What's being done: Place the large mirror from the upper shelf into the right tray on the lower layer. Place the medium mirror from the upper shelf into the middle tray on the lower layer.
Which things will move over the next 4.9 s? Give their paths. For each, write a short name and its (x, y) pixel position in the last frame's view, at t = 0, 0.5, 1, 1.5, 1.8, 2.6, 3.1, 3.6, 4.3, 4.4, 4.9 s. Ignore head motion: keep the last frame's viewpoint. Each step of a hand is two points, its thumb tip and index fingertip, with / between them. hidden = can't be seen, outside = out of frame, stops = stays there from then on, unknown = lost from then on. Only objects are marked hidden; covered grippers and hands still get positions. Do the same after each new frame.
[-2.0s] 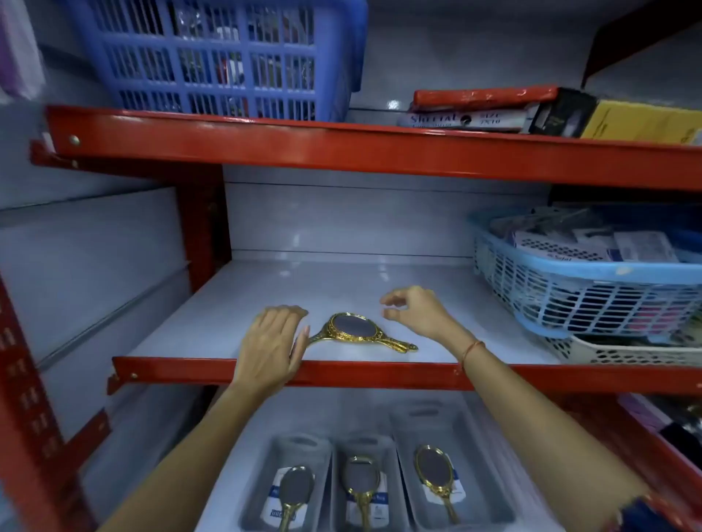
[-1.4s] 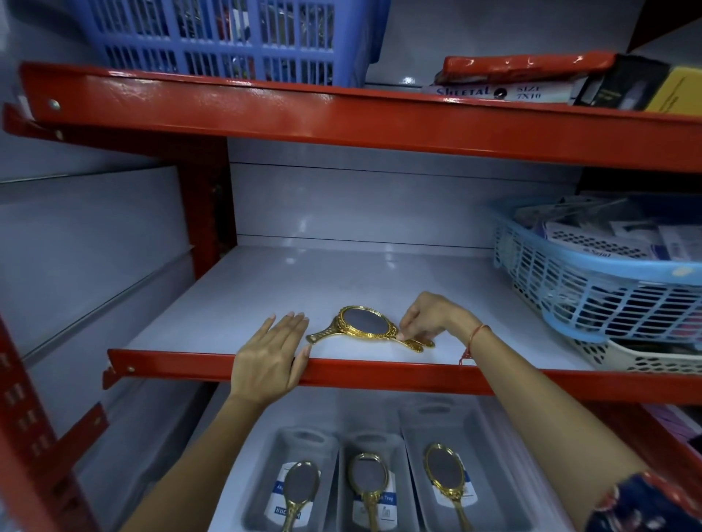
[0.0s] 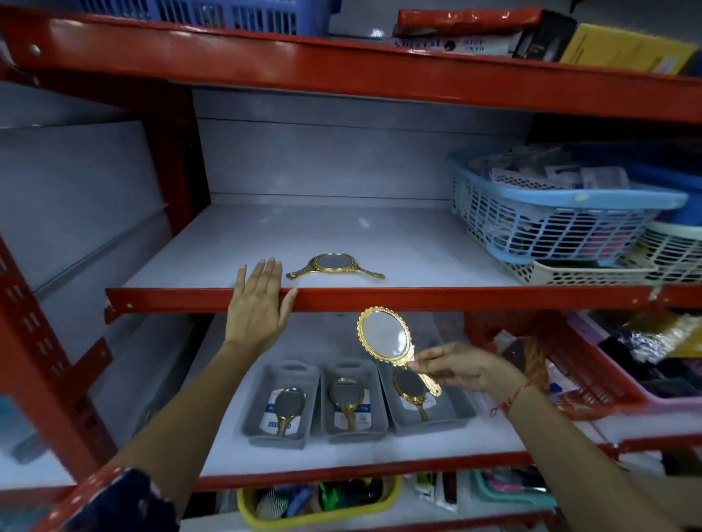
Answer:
large ornate gold hand mirror: (391, 341) (411, 369) (409, 383) stops
medium round gold hand mirror: (341, 263) (341, 263) (341, 263) (341, 263) (341, 263) (341, 263) (341, 263) (341, 263) (352, 276) (357, 300) (356, 376)
right hand: (412, 372)/(410, 364) (420, 385)/(421, 387) (412, 398)/(423, 403) (423, 408)/(434, 410) (421, 411)/(432, 395) (409, 374)/(410, 383) (373, 285)/(370, 283) (356, 276)/(367, 270) (374, 311)/(367, 302) (378, 338)/(372, 329) (356, 398)/(362, 395)

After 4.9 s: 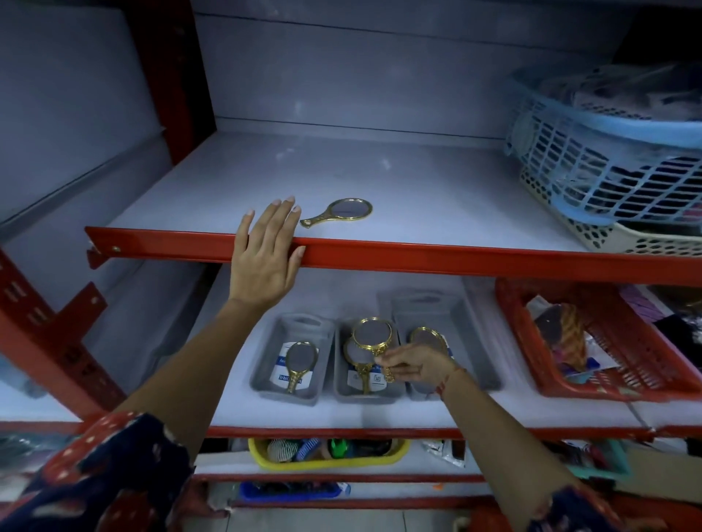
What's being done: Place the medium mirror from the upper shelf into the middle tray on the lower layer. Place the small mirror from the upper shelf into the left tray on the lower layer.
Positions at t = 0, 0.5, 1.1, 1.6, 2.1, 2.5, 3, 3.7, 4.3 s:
medium round gold hand mirror: (375, 340) (362, 355) stops
small oval gold hand mirror: (343, 210) (343, 210) (343, 210) (343, 210) (339, 206) (348, 207) (351, 212) (358, 210) (362, 229)
left hand: (299, 239)/(291, 205) (298, 238)/(290, 203) (298, 238)/(291, 203) (270, 214)/(253, 186) (266, 214)/(256, 187) (266, 214)/(257, 189) (265, 213)/(258, 191) (272, 220)/(261, 199) (272, 228)/(263, 200)
right hand: (374, 364)/(381, 360) (359, 380)/(369, 376) (367, 341)/(373, 337) (349, 208)/(344, 204) (341, 215)/(332, 211) (351, 212)/(383, 219) (374, 230)/(383, 229) (382, 237)/(386, 233) (356, 280)/(352, 265)

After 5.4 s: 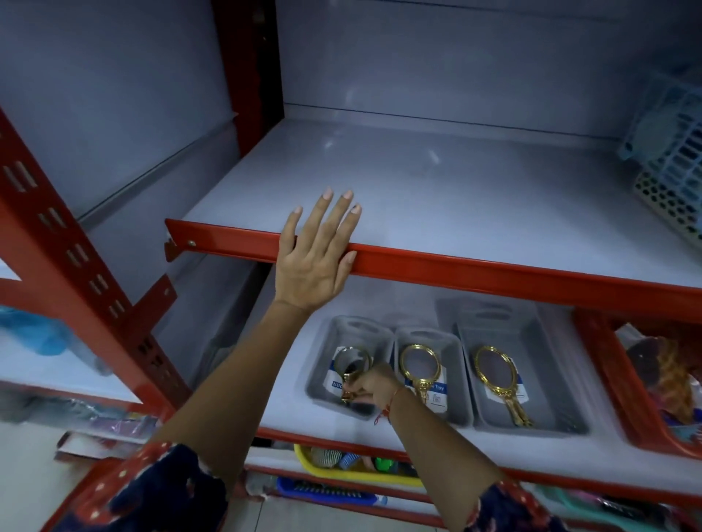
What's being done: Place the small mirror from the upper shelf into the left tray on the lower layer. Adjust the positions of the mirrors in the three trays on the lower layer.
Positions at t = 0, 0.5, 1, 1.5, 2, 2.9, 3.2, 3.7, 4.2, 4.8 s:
left hand: (352, 245)/(353, 197) (345, 337)/(338, 315) (340, 335)/(350, 352) (333, 342)/(353, 380) (341, 330)/(354, 362) (412, 348)/(438, 394) (434, 352)/(446, 364) (496, 363)/(491, 386) (491, 361)/(502, 389) (488, 361)/(493, 388)
right hand: (347, 392)/(350, 386) (365, 383)/(358, 394) (362, 379)/(360, 393) (358, 378)/(350, 391) (365, 369)/(356, 372) (439, 397)/(430, 404) (461, 375)/(455, 382) (531, 399)/(525, 402) (523, 407)/(518, 405) (513, 401)/(510, 406)

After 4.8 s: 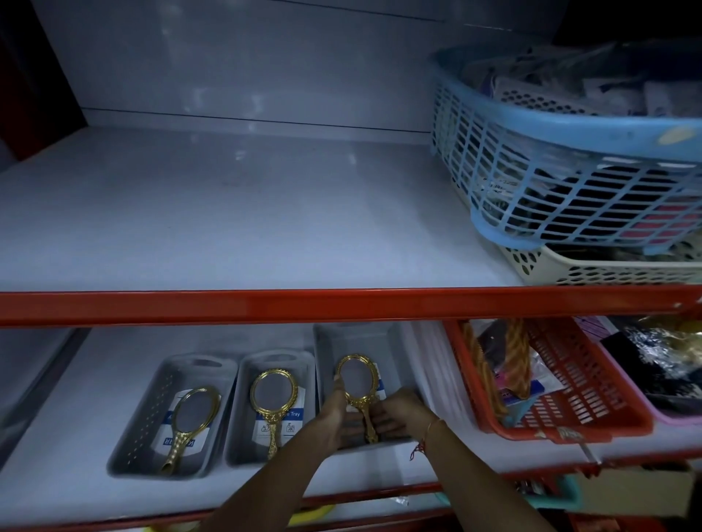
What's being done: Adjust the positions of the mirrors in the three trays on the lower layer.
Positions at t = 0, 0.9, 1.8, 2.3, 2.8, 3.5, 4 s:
large ornate gold hand mirror: (359, 385) (361, 383) (359, 388) (358, 419) (360, 429) stops
medium round gold hand mirror: (273, 399) (273, 399) (273, 399) (270, 425) (268, 434) (266, 435) (264, 441)
small oval gold hand mirror: (192, 418) (192, 418) (192, 418) (192, 418) (192, 418) (191, 430) (190, 450)
large grey plastic tray: (366, 382) (366, 382) (370, 381) (371, 414) (372, 424) stops
small grey plastic tray: (273, 406) (273, 406) (274, 406) (273, 435) (271, 444) (269, 446) (267, 454)
small grey plastic tray: (177, 415) (177, 415) (177, 415) (177, 415) (177, 415) (177, 431) (174, 451)
left hand: (339, 376)/(354, 400) (344, 375)/(366, 415) (292, 424)/(292, 431) (285, 493)/(303, 468) (281, 496)/(296, 473) (167, 502)/(209, 456) outside/(210, 487)
right hand: (369, 412)/(370, 416) (368, 417)/(370, 425) (353, 432)/(352, 437) (337, 480)/(343, 488) (337, 489)/(335, 488) (257, 511)/(254, 489) (261, 523)/(250, 491)

